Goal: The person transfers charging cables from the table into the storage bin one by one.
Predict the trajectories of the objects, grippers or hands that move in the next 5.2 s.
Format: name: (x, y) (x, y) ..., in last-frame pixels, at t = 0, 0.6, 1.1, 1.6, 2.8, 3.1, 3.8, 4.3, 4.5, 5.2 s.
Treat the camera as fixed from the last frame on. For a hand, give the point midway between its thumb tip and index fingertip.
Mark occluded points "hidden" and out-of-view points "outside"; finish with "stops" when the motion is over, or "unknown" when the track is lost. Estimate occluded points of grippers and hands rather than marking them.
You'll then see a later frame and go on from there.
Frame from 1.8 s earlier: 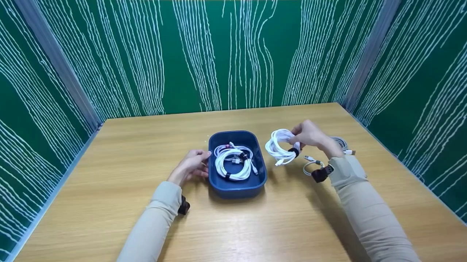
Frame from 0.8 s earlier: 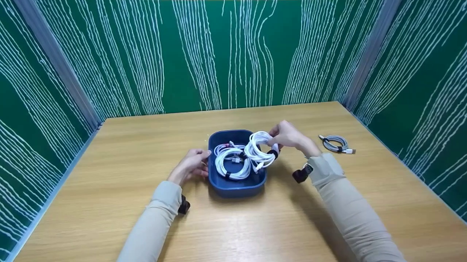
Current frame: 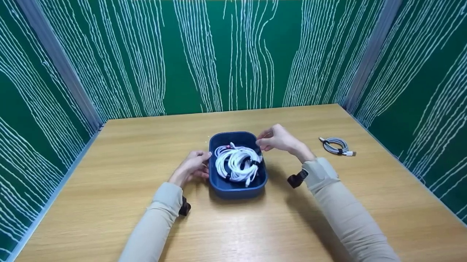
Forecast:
coiled gray cable: (336, 146) (336, 146) (328, 145) (327, 154) (313, 148) (307, 146) (292, 144) (280, 142) (276, 141) (261, 140)
right hand: (267, 141) (319, 135) (342, 149) (342, 149) (332, 143) (325, 142) (309, 138) (298, 136) (293, 135) (279, 135)

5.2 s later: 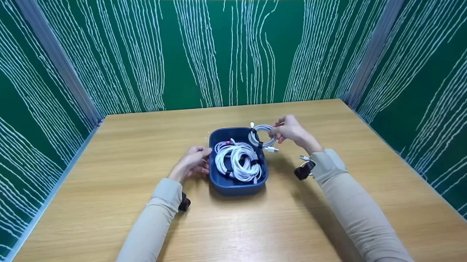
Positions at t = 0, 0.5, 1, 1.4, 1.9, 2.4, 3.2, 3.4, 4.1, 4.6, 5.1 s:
coiled gray cable: (262, 136) (252, 137) (238, 138) (227, 152) stops
short white looped cable: (306, 160) (306, 160) (306, 160) (306, 160) (306, 160) (309, 168) (304, 166) (302, 164) (297, 160) (293, 159) (290, 159)
right hand: (279, 131) (269, 131) (257, 131) (270, 130) (308, 144) (320, 161) (319, 159) (317, 157) (312, 154) (309, 153) (305, 152)

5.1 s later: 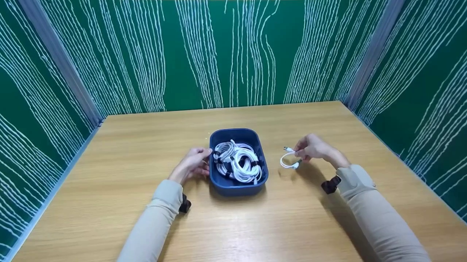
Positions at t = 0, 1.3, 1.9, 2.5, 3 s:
short white looped cable: (290, 159) (280, 157) (275, 155) (268, 154) (252, 163)
right hand: (305, 153) (293, 149) (286, 146) (279, 145) unknown

